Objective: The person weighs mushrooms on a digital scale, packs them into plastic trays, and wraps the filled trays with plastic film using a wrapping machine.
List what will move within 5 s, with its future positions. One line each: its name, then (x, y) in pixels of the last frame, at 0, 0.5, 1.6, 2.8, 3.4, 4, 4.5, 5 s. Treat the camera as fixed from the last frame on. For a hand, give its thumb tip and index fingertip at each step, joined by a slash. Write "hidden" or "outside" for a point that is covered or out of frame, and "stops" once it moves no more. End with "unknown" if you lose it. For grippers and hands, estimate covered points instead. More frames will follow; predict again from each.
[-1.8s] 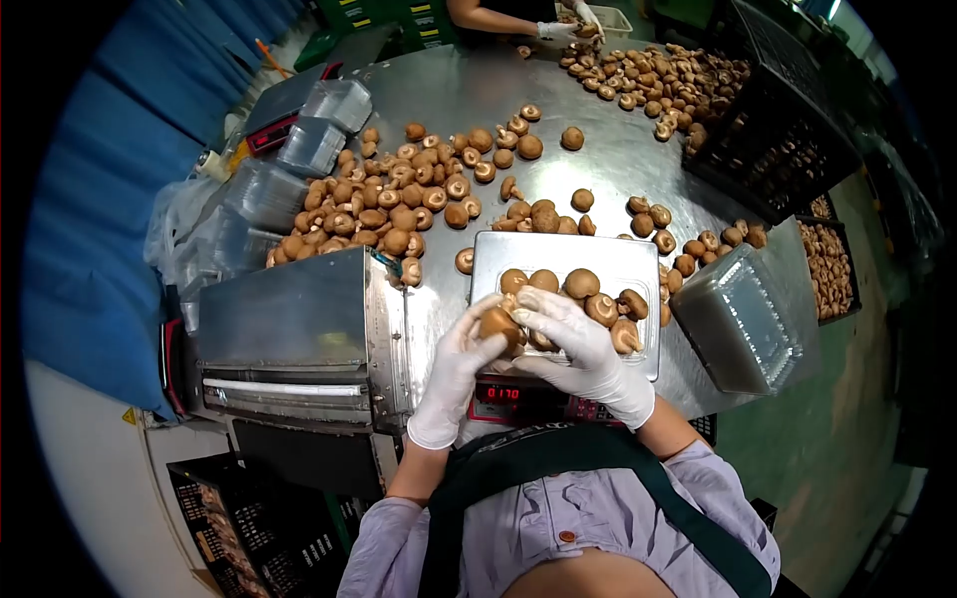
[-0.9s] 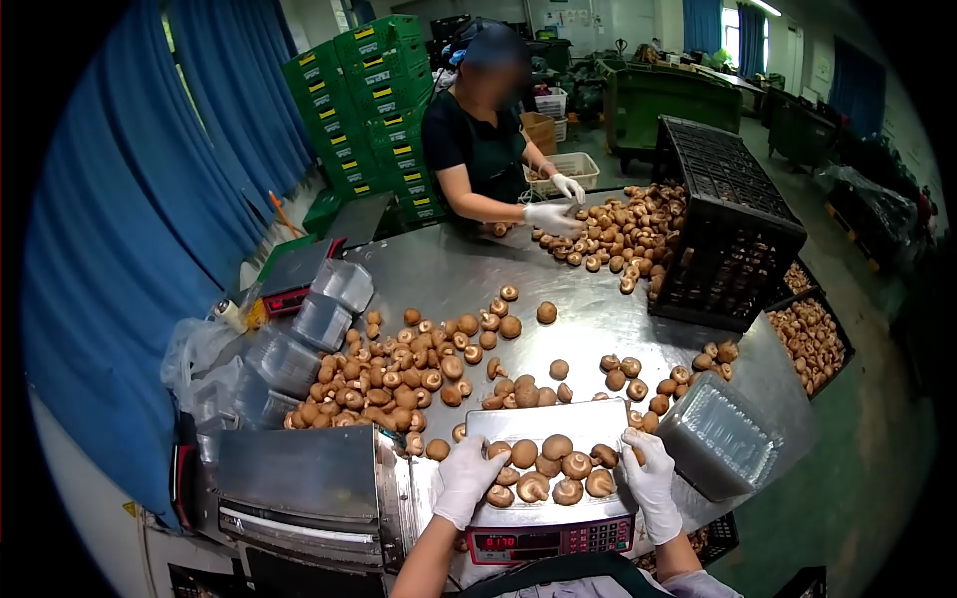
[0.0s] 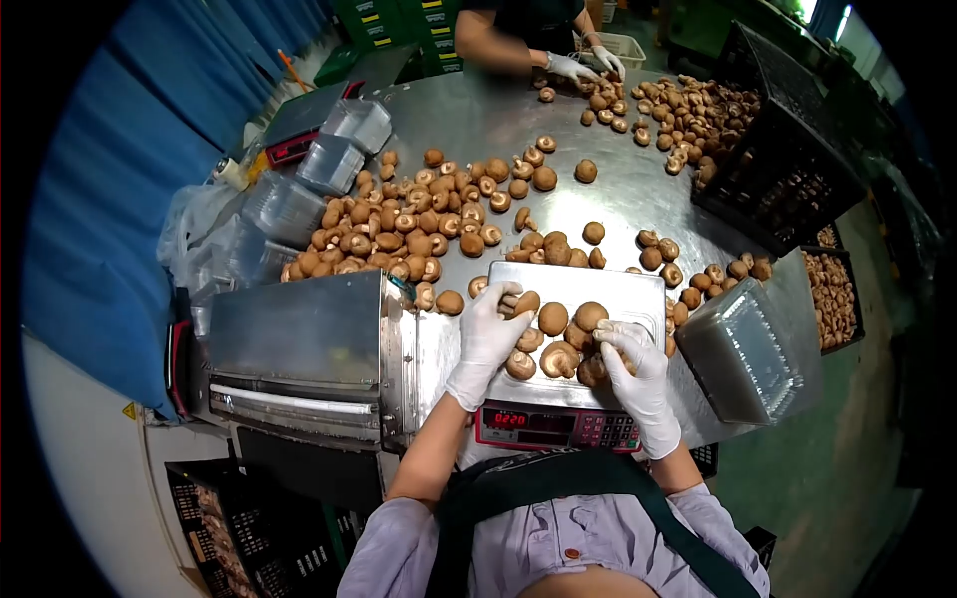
clear plastic tray of mushrooms: (571, 344) (571, 344) (571, 344) (571, 344) (574, 343) (334, 329) (281, 337) (282, 347)
left hand: (530, 314)/(516, 293) (488, 342)/(496, 332) (547, 330)/(540, 293) (449, 319)/(460, 307) (498, 336)/(500, 334) (278, 328)/(281, 326) (239, 332)/(243, 330) (279, 365)/(276, 316)
right hand: (602, 349)/(601, 334) (594, 387)/(600, 342) (638, 364)/(644, 341) (703, 345)/(704, 329) (652, 359)/(654, 361) (407, 342)/(423, 346) (317, 333)/(339, 327) (285, 337)/(283, 328)

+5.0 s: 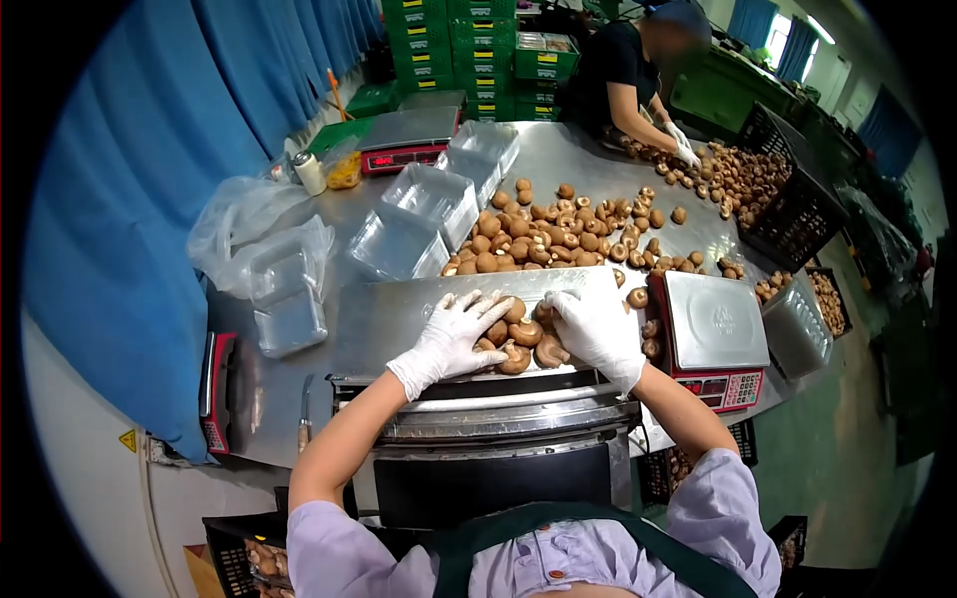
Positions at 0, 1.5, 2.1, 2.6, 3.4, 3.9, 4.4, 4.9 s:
clear plastic tray of mushrooms: (519, 335) (498, 337) (499, 338) (521, 410) (534, 501) (628, 501) (661, 508) (613, 516)
sheet of plastic wrap film: hidden (502, 298) (499, 333) (520, 402) (533, 497) (627, 496) (659, 505) (612, 514)
left hand: (501, 359)/(507, 301) (420, 280)/(421, 247) (407, 320)/(424, 327) (414, 409)/(424, 414) (488, 524)/(483, 525) (586, 501)/(580, 498) (623, 501)/(623, 490) (608, 523)/(573, 514)
right hand: (559, 313)/(554, 304) (581, 274)/(578, 246) (583, 318)/(584, 316) (605, 396)/(605, 392) (605, 506)/(606, 504) (688, 450)/(671, 452) (701, 479)/(651, 502) (594, 500)/(583, 486)

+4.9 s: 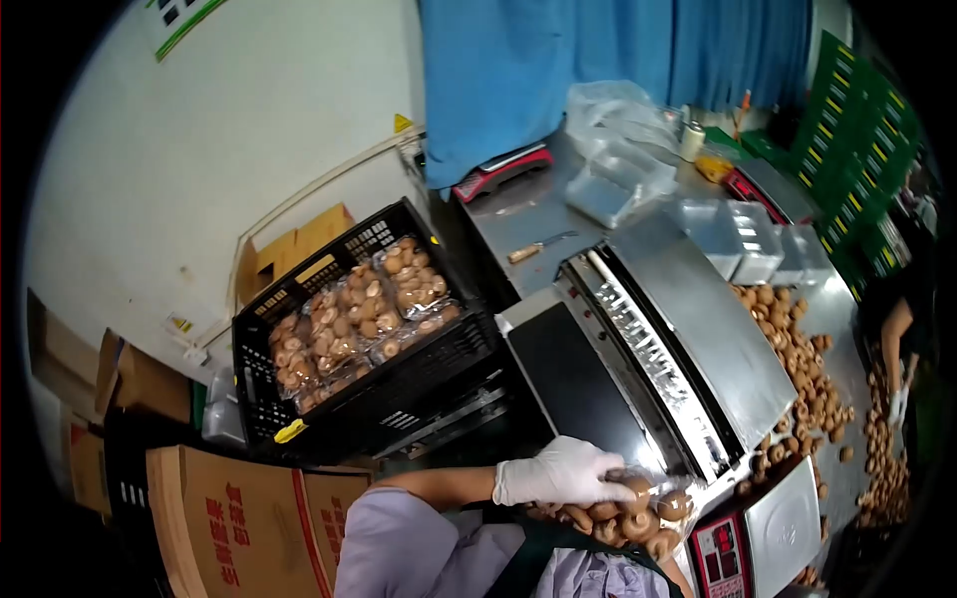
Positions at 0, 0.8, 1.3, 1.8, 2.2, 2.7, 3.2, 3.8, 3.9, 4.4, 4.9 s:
clear plastic tray of mushrooms: (616, 511) (406, 342) hidden hidden hidden hidden hidden hidden hidden hidden hidden
clear plastic tray: hidden hidden hidden hidden hidden outside outside (781, 538) (779, 539) stops
sheet of plastic wrap film: (616, 511) (406, 341) hidden hidden hidden hidden hidden hidden hidden hidden hidden
brown mushroom: hidden hidden hidden (720, 495) (720, 495) (712, 508) (742, 470) (757, 456) (765, 466) hidden hidden
left hand: (624, 498)/(614, 470) (405, 319)/(395, 326) (407, 322)/(402, 320) (471, 306)/(462, 300) (693, 545)/(703, 535) (695, 508)/(712, 498) (735, 470)/(737, 451) (749, 444)/(747, 444) (766, 431)/(763, 433) (775, 400)/(778, 409) (794, 394)/(800, 408)
right hand: (616, 495)/(625, 479) (587, 445)/(584, 444) (583, 445)/(584, 442) (664, 510)/(669, 496) outside outside unknown

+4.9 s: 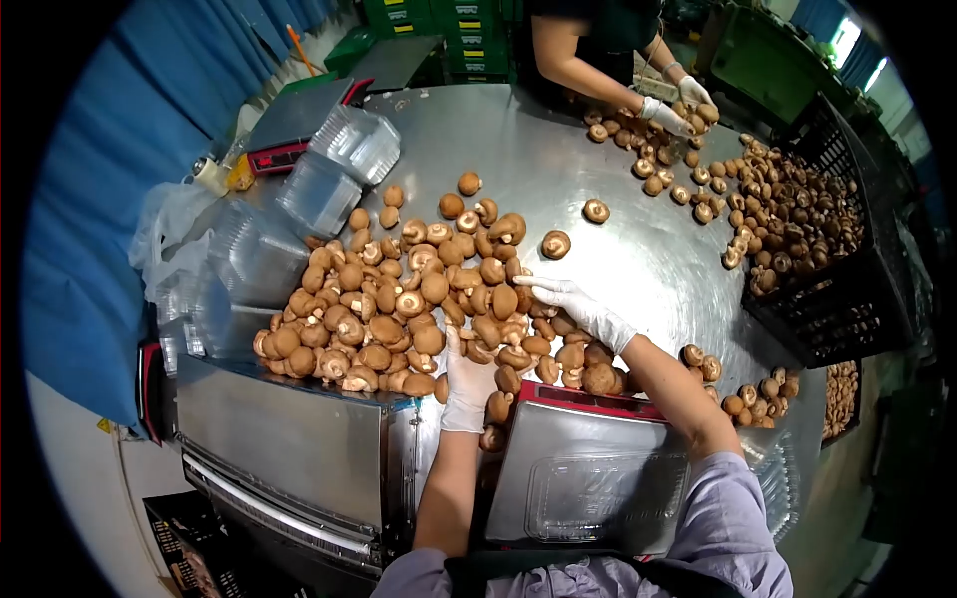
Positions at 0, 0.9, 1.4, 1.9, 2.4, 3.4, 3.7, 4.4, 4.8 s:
handful of brown mushrooms: (496, 321) (496, 329) (568, 405) (621, 503) (613, 519) (613, 514) (606, 517) (613, 506) (614, 502)
left hand: (445, 327)/(489, 310) (461, 320)/(485, 306) (533, 389)/(556, 363) (613, 498)/(617, 471) (578, 513)/(576, 482) (565, 544)/(567, 512) (561, 538)/(556, 504) (593, 522)/(600, 498) (586, 506)/(594, 488)
right hand: (534, 282)/(516, 274) (513, 353)/(489, 286) (583, 440)/(595, 359) (639, 515)/(660, 478) (661, 526)/(685, 490) (673, 508)/(688, 485) (641, 522)/(665, 489) (647, 516)/(668, 491) (646, 505)/(665, 482)

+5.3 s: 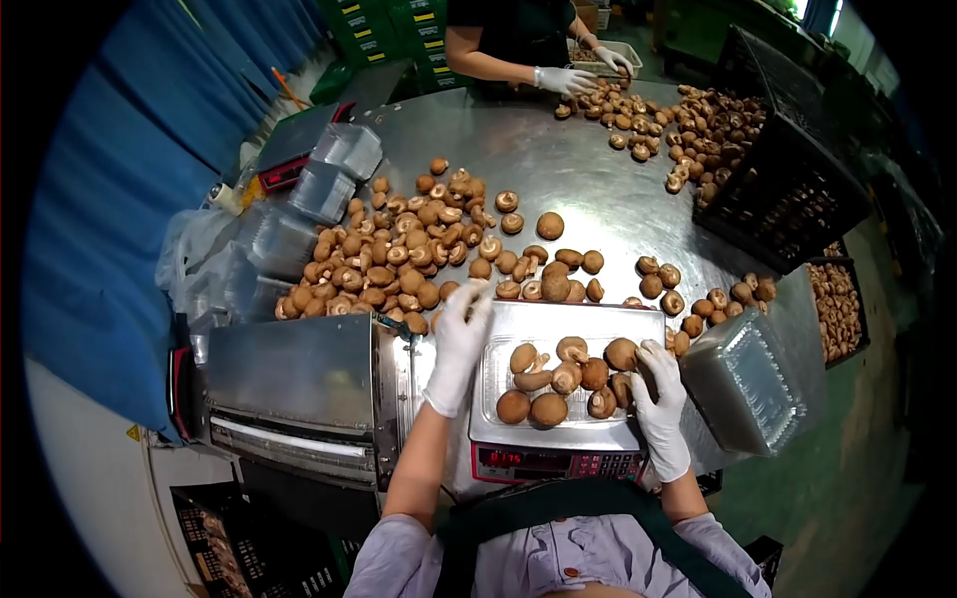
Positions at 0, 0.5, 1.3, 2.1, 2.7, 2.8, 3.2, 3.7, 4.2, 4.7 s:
small brown mushroom: hidden (490, 243) (480, 429) (428, 378) (425, 369) (426, 369) (570, 363) hidden hidden hidden
left hand: (491, 302)/(483, 284) (493, 256)/(499, 241) (475, 410)/(481, 365) (423, 371)/(414, 350) (433, 365)/(422, 342) (433, 366)/(422, 342) (565, 396)/(576, 371) (519, 380)/(511, 345) (512, 373)/(493, 336) (512, 371)/(500, 338)
right hand: (632, 377)/(640, 352) (656, 365)/(661, 344) (540, 413)/(538, 373) (633, 370)/(637, 344) (642, 390)/(645, 371) (642, 390)/(645, 371) (642, 391)/(647, 371) (620, 380)/(623, 357) (513, 352)/(516, 342) (524, 340)/(530, 333)

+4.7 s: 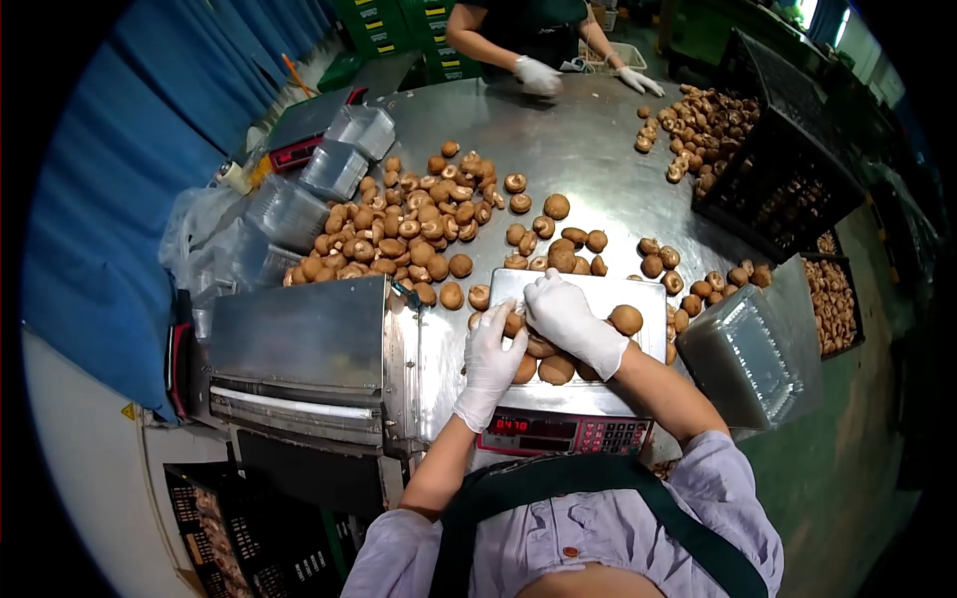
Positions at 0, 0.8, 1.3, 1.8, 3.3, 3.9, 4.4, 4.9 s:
brown mushroom: hidden (573, 339) (573, 339) (573, 339) (570, 318) (451, 296) (448, 344) (448, 344)
left hand: (522, 335)/(511, 303) (486, 320)/(474, 294) (461, 336)/(448, 310) (493, 342)/(482, 318) (566, 329)/(562, 300) (459, 307)/(442, 286) (568, 381)/(563, 322) (575, 363)/(563, 330)
right hand: (533, 305)/(539, 299) (717, 449)/(719, 441) (686, 369)/(686, 357) (655, 333)/(660, 321) (649, 337)/(651, 326) (645, 331)/(647, 320) (579, 331)/(585, 307) (587, 342)/(578, 333)

